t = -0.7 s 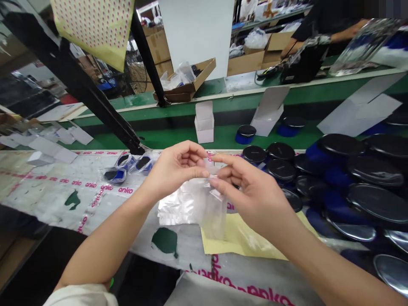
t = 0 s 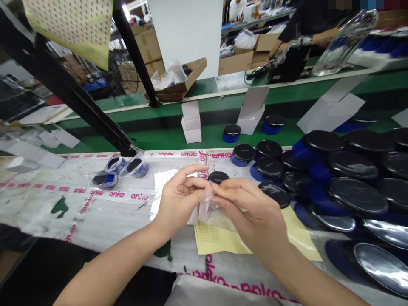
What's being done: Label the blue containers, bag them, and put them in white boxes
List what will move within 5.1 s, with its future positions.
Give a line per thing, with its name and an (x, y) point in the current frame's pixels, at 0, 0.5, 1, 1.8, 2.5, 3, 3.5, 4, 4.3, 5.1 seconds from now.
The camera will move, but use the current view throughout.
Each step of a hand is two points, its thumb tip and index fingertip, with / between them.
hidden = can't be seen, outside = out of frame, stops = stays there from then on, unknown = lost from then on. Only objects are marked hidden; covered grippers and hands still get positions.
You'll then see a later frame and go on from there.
blue container with black lid: (218, 178) (218, 178) (218, 178) (218, 178) (213, 174) (181, 120) (167, 129) (164, 128) stops
clear plastic bag: (207, 207) (219, 220) (221, 213) (214, 192) (213, 178) (179, 119) (167, 128) stops
blue container with black lid: (231, 133) (231, 133) (231, 133) (231, 133) (231, 133) (231, 133) (231, 133) (200, 135) (205, 155) (206, 154)
yellow label sheet: (249, 236) (249, 236) (249, 236) (249, 236) (249, 236) (249, 236) (249, 236) (250, 229) (246, 228) (242, 228)
left hand: (212, 190)/(207, 168) (214, 202)/(208, 183) (206, 183)/(213, 173) (201, 180)/(212, 168) (207, 171)/(204, 169) (183, 155)/(184, 155) (186, 167)/(188, 166) (225, 227)/(220, 205) (223, 216)/(220, 208) (219, 209)/(225, 214)
right hand: (217, 195)/(210, 193) (227, 208)/(218, 215) (236, 193)/(231, 184) (238, 194)/(223, 175) (225, 166)/(213, 158) (185, 137)/(186, 122) (166, 138)/(169, 129) (209, 143)/(199, 136) (219, 163)/(192, 145) (269, 196)/(253, 198)

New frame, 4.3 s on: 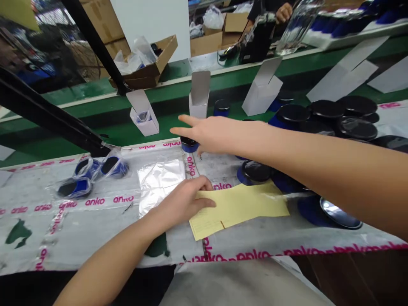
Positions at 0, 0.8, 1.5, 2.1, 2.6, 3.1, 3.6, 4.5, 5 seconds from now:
yellow label sheet: (237, 208) (236, 210) (220, 198) (214, 203) (211, 203) (211, 203) (212, 204) (219, 214) (219, 214)
left hand: (214, 201)/(210, 194) (209, 196)/(215, 198) (211, 194)/(210, 178) (214, 194)/(212, 182) (215, 192)/(214, 178) (217, 193)/(214, 182) (220, 199)/(215, 180) (161, 169)/(158, 172) (166, 146)/(163, 147)
right hand: (204, 149)/(174, 134) (253, 174)/(239, 179) (218, 188)/(211, 184) (218, 189)/(213, 191) (219, 189)/(215, 194) (222, 191)/(215, 196) (224, 192)/(214, 193) (210, 238)/(205, 205) (235, 216)/(217, 183)

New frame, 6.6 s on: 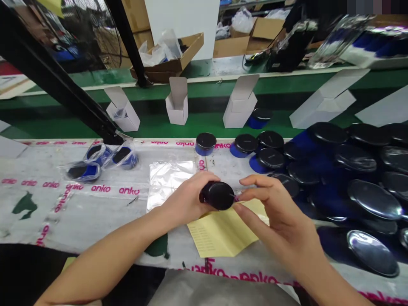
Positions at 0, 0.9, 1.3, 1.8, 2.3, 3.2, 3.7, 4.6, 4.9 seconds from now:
blue container with black lid: (217, 196) (219, 193) (219, 193) (222, 193) (216, 185) (225, 184) stops
clear plastic bag: hidden hidden hidden hidden (172, 188) (165, 165) (191, 187) (214, 217) (210, 197)
left hand: (218, 205)/(224, 184) (215, 199)/(222, 179) (215, 199)/(223, 180) (215, 200)/(224, 180) (176, 163)/(175, 153) (153, 147)/(154, 144) (206, 175)/(196, 172) (208, 189)/(201, 192) (196, 179)/(199, 182)
right hand: (238, 203)/(238, 195) (228, 195)/(226, 202) (228, 195)/(225, 200) (229, 189)/(235, 194) (208, 190)/(209, 171) (185, 236)/(171, 219) (202, 174)/(195, 171) (241, 190)/(239, 183) (230, 177)/(224, 174)

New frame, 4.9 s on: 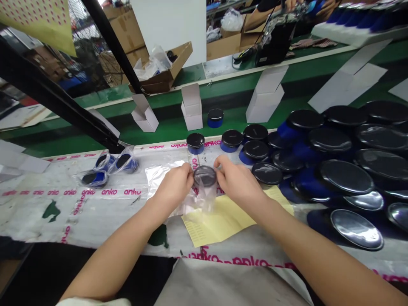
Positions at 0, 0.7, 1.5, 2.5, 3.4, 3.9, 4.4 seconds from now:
blue container with black lid: (205, 178) (203, 179) (112, 110) (114, 121) stops
clear plastic bag: (203, 191) (203, 177) (112, 109) (113, 120) stops
bagged blue container: (126, 162) (126, 162) (126, 162) (130, 150) (153, 118) stops
blue container with black lid: (215, 118) (215, 118) (215, 118) (215, 118) (184, 120) (187, 148) (204, 183)
clear plastic bag: hidden hidden hidden hidden (170, 189) (168, 192) (141, 188)
left hand: (189, 176)/(191, 179) (202, 175)/(194, 160) (173, 162)/(177, 164) (173, 165)/(178, 163) (171, 172)/(170, 159) (168, 181)/(165, 169) (144, 178)/(147, 164)
right hand: (219, 172)/(214, 169) (206, 186)/(207, 161) (121, 114)/(113, 96) (129, 154)/(123, 144) (182, 114)/(185, 109) (206, 154)/(181, 131) (211, 185)/(192, 173)

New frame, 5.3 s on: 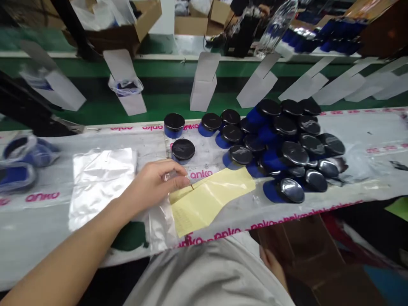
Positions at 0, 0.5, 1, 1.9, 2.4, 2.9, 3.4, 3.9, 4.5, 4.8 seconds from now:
blue container with black lid: (183, 151) (183, 151) (183, 151) (183, 151) (183, 151) (183, 151) (179, 165) (176, 168) stops
clear plastic bag: (160, 223) (170, 216) (162, 228) (152, 235) (154, 231) (128, 215) (125, 208) stops
yellow label sheet: (210, 199) (218, 195) (214, 194) (212, 189) (207, 184) (191, 191) stops
left hand: (189, 179)/(187, 180) (190, 198)/(192, 183) (186, 207)/(180, 204) (175, 199)/(177, 191) (177, 200)/(181, 193) (155, 176)/(146, 181) (180, 177)/(181, 152) (172, 175)/(181, 155) (172, 175)/(182, 156) (173, 175)/(186, 158)

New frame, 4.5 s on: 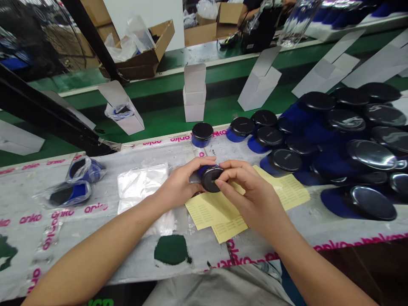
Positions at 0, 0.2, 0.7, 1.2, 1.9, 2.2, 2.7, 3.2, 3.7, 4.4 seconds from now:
blue container with black lid: (210, 178) (210, 179) (207, 166) (208, 165) (208, 165) (208, 165) (208, 165) (208, 165) (204, 166) (168, 121)
clear plastic bag: (167, 221) (167, 221) (151, 188) (174, 171) (192, 199) (207, 202) (210, 214) (204, 162) (198, 158) (161, 119)
left hand: (206, 185)/(215, 165) (207, 185)/(220, 167) (145, 161)/(144, 151) (164, 164)/(158, 159) (196, 192)/(178, 195) (193, 177)/(183, 193) (210, 190)/(199, 199) (198, 152)/(192, 158) (203, 164)/(191, 145) (150, 133)/(145, 141)
right hand: (219, 180)/(217, 185) (220, 179)/(227, 172) (192, 186)/(189, 163) (180, 205)/(179, 207) (214, 183)/(213, 190) (237, 182)/(242, 197) (224, 181)/(224, 193) (227, 159)/(219, 161) (208, 167)/(202, 151) (162, 132)/(162, 119)

